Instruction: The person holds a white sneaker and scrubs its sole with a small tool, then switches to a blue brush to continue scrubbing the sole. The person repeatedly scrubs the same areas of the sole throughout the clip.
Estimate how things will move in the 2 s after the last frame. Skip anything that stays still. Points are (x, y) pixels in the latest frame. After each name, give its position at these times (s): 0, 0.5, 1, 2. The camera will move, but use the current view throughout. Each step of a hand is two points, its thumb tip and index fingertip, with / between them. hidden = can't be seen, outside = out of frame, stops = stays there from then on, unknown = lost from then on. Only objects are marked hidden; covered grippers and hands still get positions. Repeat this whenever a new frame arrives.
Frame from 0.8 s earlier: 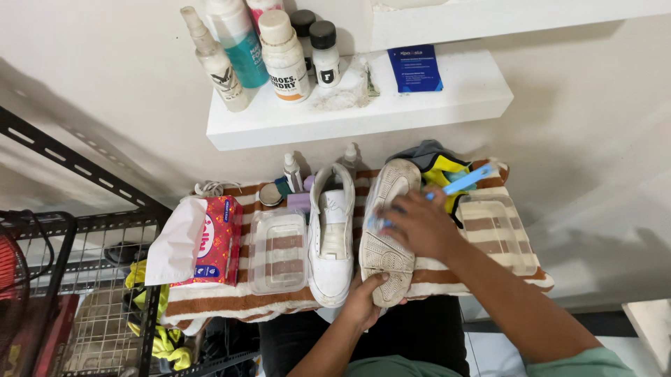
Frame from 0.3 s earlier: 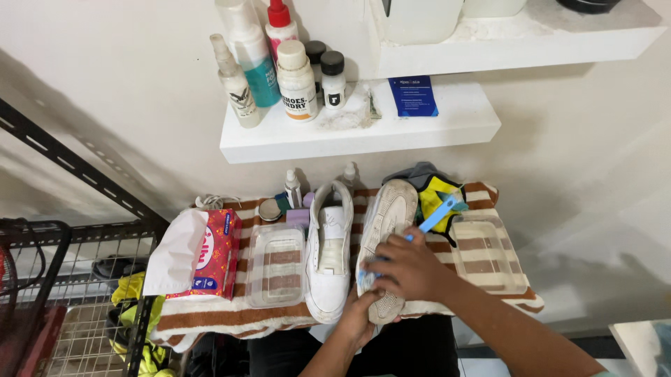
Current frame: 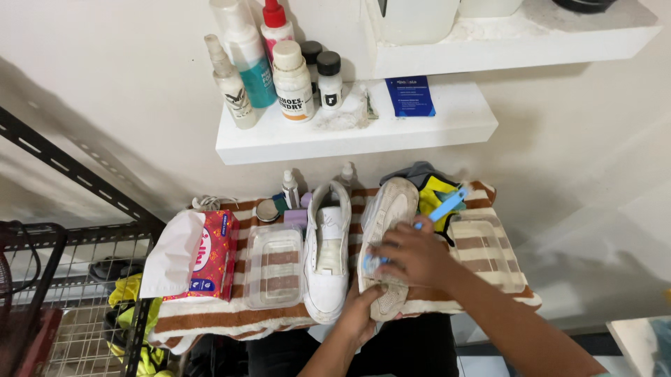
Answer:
blue scrubbing brush: (416, 229) (411, 224) (414, 235) (429, 247)
right hand: (377, 277)/(373, 261) (373, 275)/(365, 258) (377, 280)/(372, 271) (386, 291)/(386, 281)

